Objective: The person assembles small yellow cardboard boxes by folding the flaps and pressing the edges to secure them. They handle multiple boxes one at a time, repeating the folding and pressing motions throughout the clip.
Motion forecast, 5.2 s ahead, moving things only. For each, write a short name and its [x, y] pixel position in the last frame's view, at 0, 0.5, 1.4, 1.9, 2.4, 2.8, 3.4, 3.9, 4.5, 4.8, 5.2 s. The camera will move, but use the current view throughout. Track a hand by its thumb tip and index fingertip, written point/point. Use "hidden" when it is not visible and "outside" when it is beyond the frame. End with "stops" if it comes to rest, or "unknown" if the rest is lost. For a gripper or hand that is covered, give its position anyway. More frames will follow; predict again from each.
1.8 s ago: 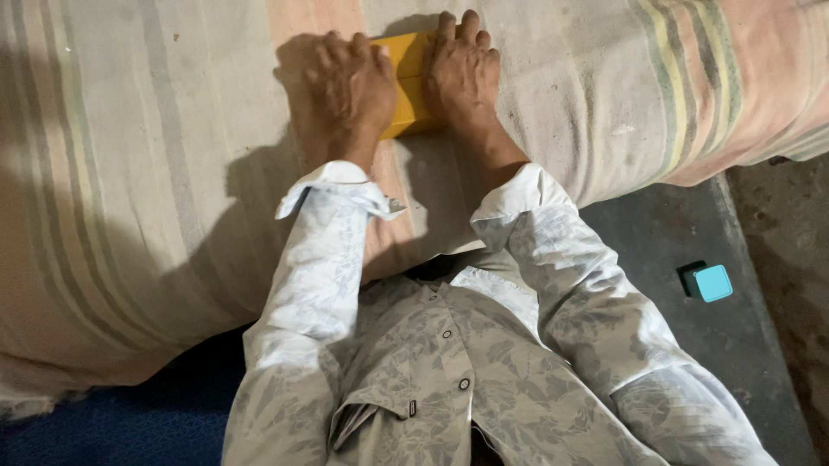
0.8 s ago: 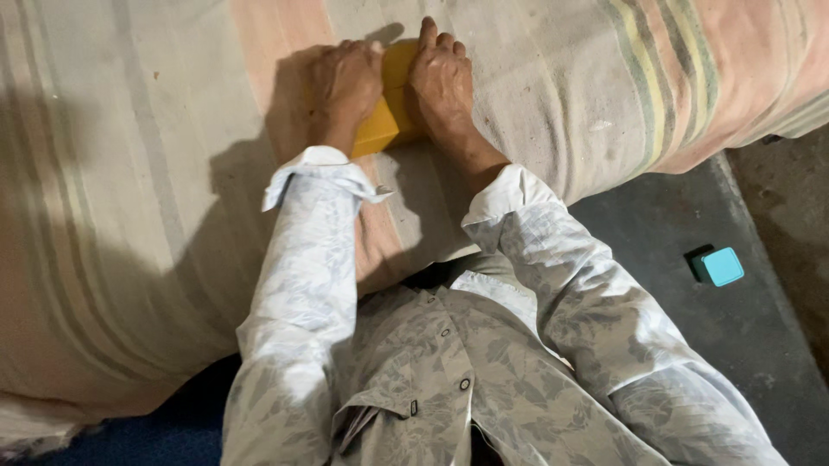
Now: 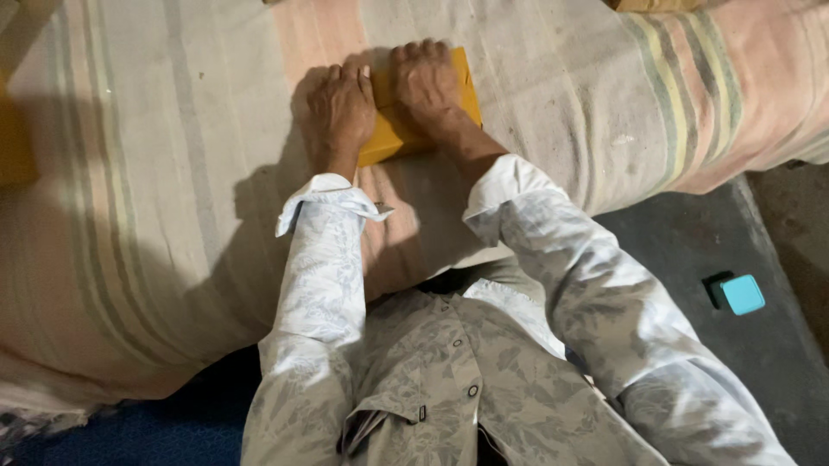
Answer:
left hand: [362, 69]/[355, 72] [357, 72]/[351, 77] [406, 162]/[395, 83] [393, 161]/[377, 86] [377, 161]/[361, 91] [397, 85]/[379, 57] [388, 74]/[367, 72] stops
right hand: [394, 71]/[403, 55] [388, 71]/[402, 67] [415, 157]/[406, 65] [428, 157]/[427, 63] [437, 148]/[433, 63] [424, 96]/[439, 47] [416, 68]/[439, 55] stops

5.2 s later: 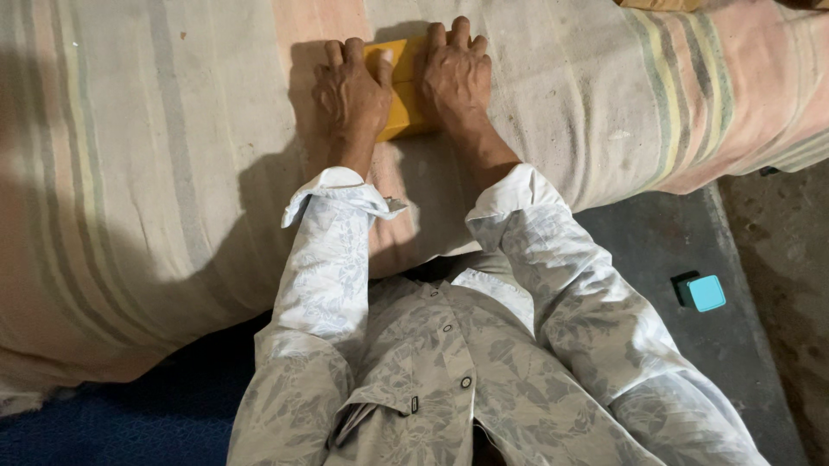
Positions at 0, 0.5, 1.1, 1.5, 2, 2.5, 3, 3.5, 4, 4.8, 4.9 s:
left hand: [379, 56]/[360, 51] [379, 55]/[360, 52] [378, 58]/[361, 51] [376, 57]/[361, 50] [369, 44]/[355, 48] [373, 47]/[357, 49] [363, 35]/[331, 17] [388, 45]/[367, 43] [423, 82]/[397, 34] [389, 141]/[372, 59] [396, 140]/[383, 58]
right hand: [414, 50]/[440, 36] [413, 54]/[440, 32] [415, 51]/[442, 32] [419, 48]/[441, 33] [374, 52]/[378, 34] [406, 38]/[416, 35] [348, 57]/[345, 43] [399, 42]/[411, 39] [420, 140]/[425, 36] [416, 138]/[429, 33] [410, 142]/[428, 36]

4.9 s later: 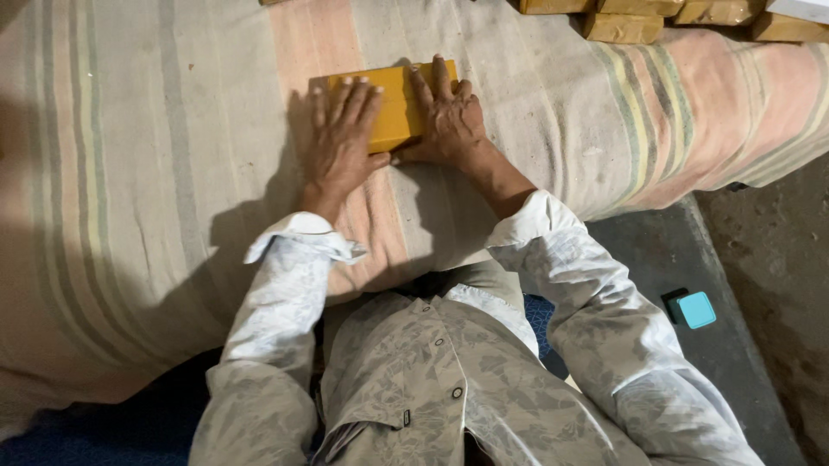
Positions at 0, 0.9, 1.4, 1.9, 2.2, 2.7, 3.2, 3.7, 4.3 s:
left hand: [389, 164]/[375, 88] [424, 95]/[414, 62] [376, 73]/[364, 63] [369, 71]/[358, 72] [375, 77]/[357, 66] [393, 168]/[374, 92] [384, 125]/[353, 96] [387, 92]/[357, 66] [391, 85]/[345, 61]
right hand: [402, 165]/[417, 69] [406, 157]/[424, 75] [394, 85]/[407, 71] [369, 73]/[384, 70] [404, 86]/[435, 64] [413, 163]/[427, 69] [418, 111]/[440, 70] [426, 105]/[448, 64] [405, 81]/[431, 46]

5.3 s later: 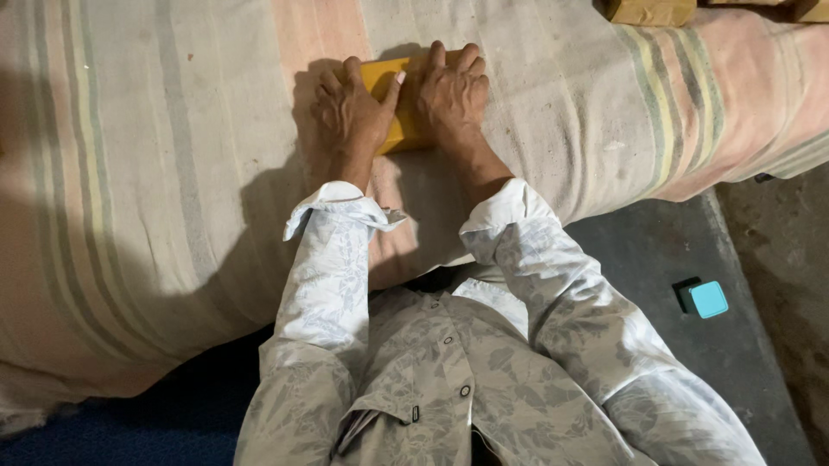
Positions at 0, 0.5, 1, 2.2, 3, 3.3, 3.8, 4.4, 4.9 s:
left hand: [389, 76]/[356, 69] [379, 73]/[357, 66] [379, 73]/[358, 62] [373, 74]/[360, 65] [382, 77]/[358, 66] [379, 76]/[358, 66] [385, 77]/[389, 53] [390, 64]/[385, 58] [396, 64]/[387, 60]
right hand: [414, 64]/[444, 44] [423, 60]/[444, 39] [421, 65]/[446, 41] [428, 68]/[448, 37] [422, 72]/[448, 41] [432, 68]/[447, 45] [398, 62]/[410, 46] [401, 56]/[422, 60] [404, 53]/[421, 60]

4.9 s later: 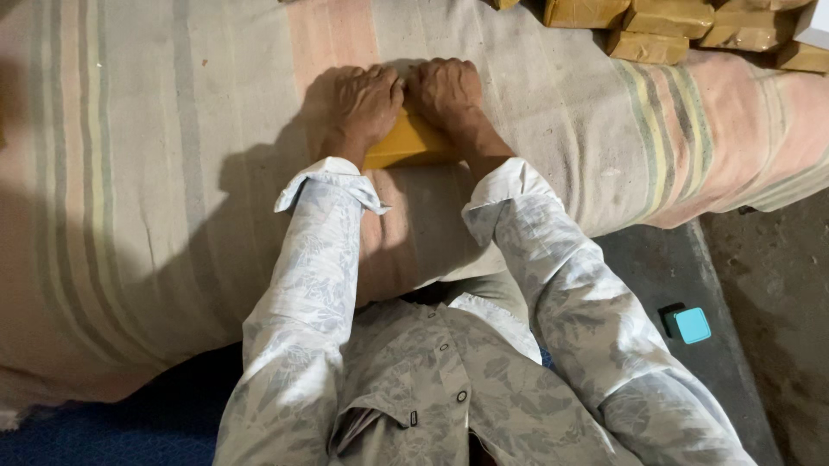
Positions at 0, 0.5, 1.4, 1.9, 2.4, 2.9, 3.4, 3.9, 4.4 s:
left hand: [401, 81]/[392, 76] [413, 142]/[400, 84] [392, 160]/[369, 96] [403, 160]/[383, 96] [402, 98]/[382, 66] [392, 84]/[369, 82] [396, 87]/[367, 82] [392, 92]/[350, 64] [379, 94]/[356, 71]
right hand: [410, 71]/[425, 79] [414, 136]/[427, 70] [423, 157]/[446, 81] [429, 154]/[438, 84] [419, 105]/[438, 68] [428, 83]/[448, 70] [426, 90]/[452, 64] [427, 94]/[460, 58] [433, 98]/[457, 57]

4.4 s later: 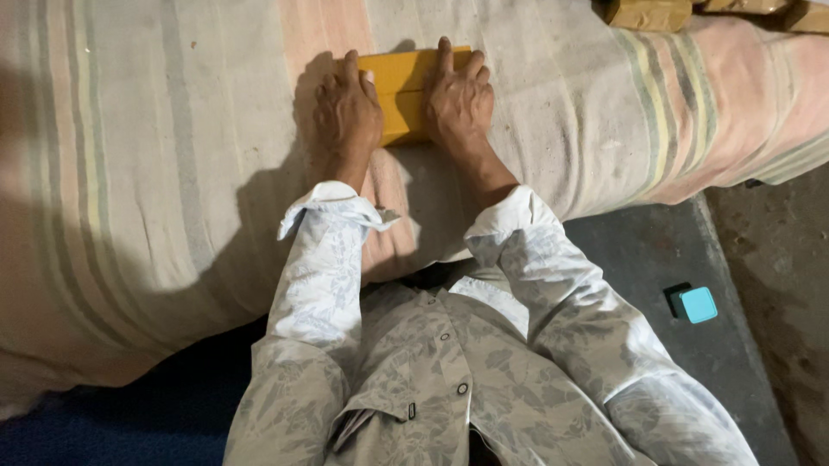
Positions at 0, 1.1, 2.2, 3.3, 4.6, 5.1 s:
right hand: [430, 78]/[453, 35] [427, 66]/[450, 44] [422, 64]/[456, 50] [425, 59]/[454, 46] [415, 78]/[446, 39] [432, 78]/[447, 38]

